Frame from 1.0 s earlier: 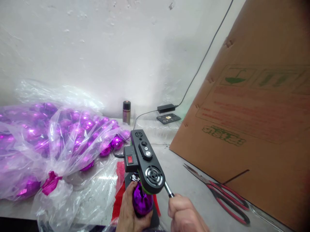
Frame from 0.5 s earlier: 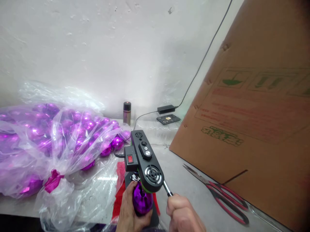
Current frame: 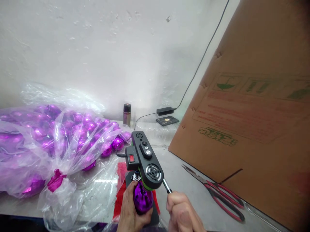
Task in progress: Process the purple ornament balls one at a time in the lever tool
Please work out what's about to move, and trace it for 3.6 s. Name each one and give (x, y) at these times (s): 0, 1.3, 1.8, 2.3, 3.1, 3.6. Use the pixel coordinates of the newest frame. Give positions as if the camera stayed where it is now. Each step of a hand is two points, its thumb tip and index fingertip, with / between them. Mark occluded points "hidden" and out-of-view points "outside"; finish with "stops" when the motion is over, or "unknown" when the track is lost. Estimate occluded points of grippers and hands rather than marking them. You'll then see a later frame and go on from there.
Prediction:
purple ornament ball: hidden hidden (108, 147) (110, 174) (137, 198) (137, 194)
metal press lever with black grip: (169, 190) (170, 188) (170, 186) (169, 183) stops
right hand: (177, 202)/(169, 224) (180, 193)/(171, 215) unknown

